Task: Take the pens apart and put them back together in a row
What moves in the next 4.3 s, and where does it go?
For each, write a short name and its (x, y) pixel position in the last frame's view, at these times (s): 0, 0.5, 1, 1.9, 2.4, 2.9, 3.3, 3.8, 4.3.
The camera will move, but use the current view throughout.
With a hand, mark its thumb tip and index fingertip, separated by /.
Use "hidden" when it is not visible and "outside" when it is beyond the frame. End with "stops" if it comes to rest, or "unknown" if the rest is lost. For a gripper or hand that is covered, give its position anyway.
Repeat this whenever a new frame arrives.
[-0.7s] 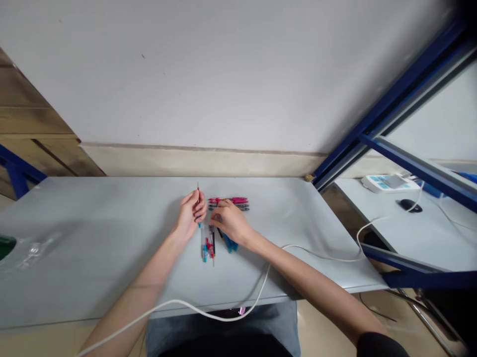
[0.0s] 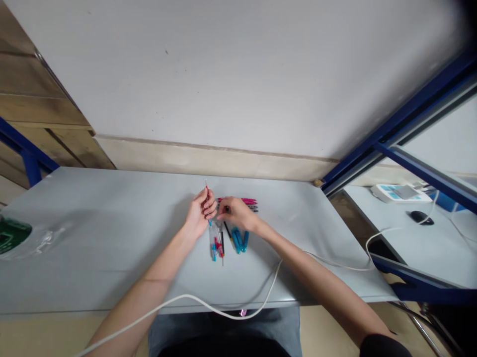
clear pen barrel with blue tip: (208, 200) (219, 205) (230, 211) (215, 216) (214, 218) (213, 218) (214, 216) (216, 216) (225, 213)
blue pen cap section: (245, 239) (245, 239) (245, 239) (245, 239) (245, 239) (246, 241) (259, 205) (256, 207) (250, 206)
red ink refill: (206, 186) (232, 194) (241, 204) (237, 210) hidden hidden hidden hidden hidden
left hand: (211, 186)/(211, 196) (233, 197)/(226, 210) (239, 208)/(236, 219) (237, 215)/(232, 221) (237, 215)/(239, 214) stops
right hand: (218, 217)/(222, 216) (251, 197)/(255, 193) (250, 200)/(252, 196) (241, 208)/(241, 209) (246, 246)/(244, 225) (243, 248)/(242, 234) (256, 208)/(252, 205) (267, 195)/(253, 206) (263, 197)/(250, 204)

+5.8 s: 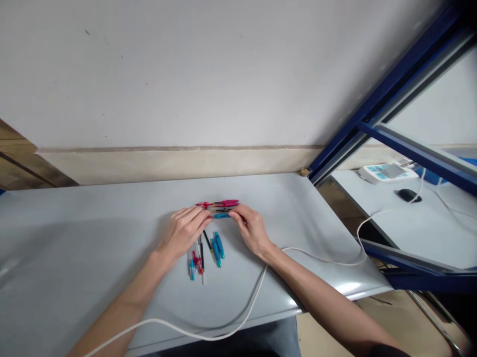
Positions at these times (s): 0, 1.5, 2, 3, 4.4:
clear pen barrel with blue tip: (191, 265) (191, 265) (191, 265) (184, 238) (198, 226)
black ink refill: (208, 243) (208, 243) (208, 243) hidden (213, 220)
left hand: (208, 219)/(211, 216) (209, 219)/(212, 218) (191, 215)/(195, 218) (186, 233)/(183, 237) (204, 223)/(210, 220)
right hand: (231, 212)/(229, 221) (229, 217)/(232, 219) (219, 230)/(217, 228) (215, 223)/(216, 228) (221, 216)/(224, 217)

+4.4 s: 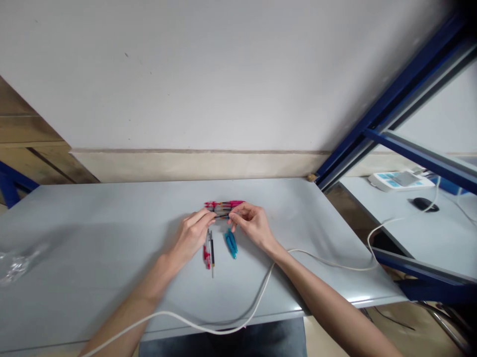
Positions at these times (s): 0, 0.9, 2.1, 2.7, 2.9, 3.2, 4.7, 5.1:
blue pen cap section: (233, 242) (233, 242) (233, 242) (233, 242) (233, 242) (233, 242) (237, 209) (233, 207)
black ink refill: (222, 216) (205, 207) (210, 211) (212, 212) (213, 212) (213, 212) hidden hidden
left hand: (213, 220)/(219, 217) (204, 211)/(206, 218) (208, 213)/(211, 217) (209, 215)/(212, 216) (210, 215)/(212, 216) (210, 215)/(212, 216) (220, 219)/(224, 216) (220, 219)/(223, 216)
right hand: (230, 213)/(232, 215) (216, 227)/(212, 229) (228, 208)/(232, 203) (226, 211)/(230, 207) (226, 211)/(228, 208) (228, 209)/(230, 207) (244, 193)/(239, 212) (244, 199)/(236, 210)

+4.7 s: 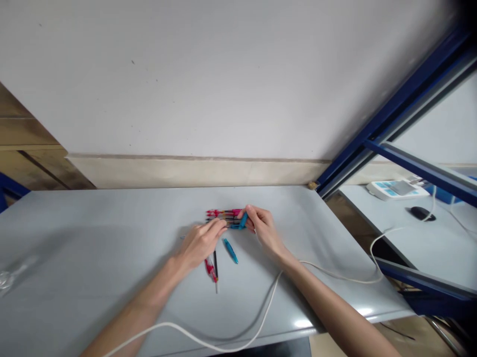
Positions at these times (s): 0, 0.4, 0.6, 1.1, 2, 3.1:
clear pen barrel with blue tip: (209, 231) (209, 230) (209, 231) (207, 232) (202, 223) (218, 229)
blue pen cap section: (244, 220) (239, 219) (237, 221) (230, 229) hidden (238, 229)
left hand: (224, 229)/(228, 226) (223, 229)/(227, 226) (223, 228)/(227, 226) (218, 232)/(227, 220) (225, 244)/(247, 219) (226, 232)/(228, 228)
right hand: (249, 203)/(243, 222) (250, 209)/(241, 220) (246, 212)/(237, 219) (241, 228)/(230, 227) (232, 231)/(232, 243) (240, 220)/(246, 239)

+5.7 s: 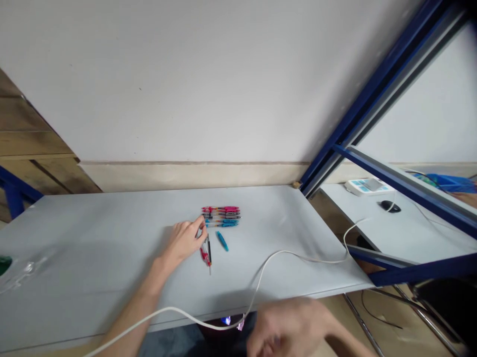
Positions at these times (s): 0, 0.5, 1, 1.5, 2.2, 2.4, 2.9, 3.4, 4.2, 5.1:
clear pen barrel with red tip: (205, 255) (203, 255) (192, 224) (206, 223) (203, 223) (203, 225) (184, 218) (189, 217) (189, 218) (195, 229)
black ink refill: (209, 254) (208, 251) (218, 236) (227, 211) (214, 218) (213, 219) (192, 204) (202, 211) (207, 215) (217, 223)
small metal spring: hidden hidden (195, 245) (195, 245) (195, 245) (195, 245) (195, 245) (218, 218) (216, 215) hidden
left hand: (202, 228)/(203, 230) (201, 232)/(195, 240) (202, 219)/(199, 225) (208, 223)/(214, 226) (209, 221)/(214, 223) (208, 223)/(213, 224) (192, 209)/(194, 216) (198, 215)/(203, 215) (202, 219)/(210, 218) (215, 226)/(214, 230)
right hand: (255, 354)/outside (212, 245)/(212, 251) (215, 228)/(217, 234) (228, 203)/(230, 210) (219, 214)/(220, 217) (217, 213)/(221, 220) (198, 235)/(203, 231) (217, 220)/(215, 220) (218, 216)/(215, 216) (221, 215)/(222, 228)

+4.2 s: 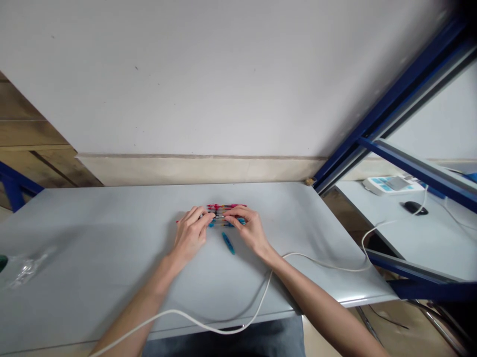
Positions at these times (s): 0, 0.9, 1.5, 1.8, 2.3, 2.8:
clear pen barrel with red tip: (194, 218) (200, 229) (198, 229) (201, 229) (209, 229) (208, 230)
blue pen cap section: (228, 243) (228, 243) (231, 222) (231, 224) (228, 230) (225, 230)
black ink refill: (212, 215) (224, 223) hidden hidden hidden hidden
left hand: (208, 219)/(216, 218) (221, 227)/(220, 230) (216, 223)/(219, 225) (219, 226)/(223, 227) (220, 234)/(234, 215) (216, 231)/(229, 217)
right hand: (225, 216)/(222, 216) (228, 216)/(229, 230) (231, 223)/(227, 223) (229, 223)/(225, 223) (232, 231)/(221, 231) (228, 231)/(218, 230)

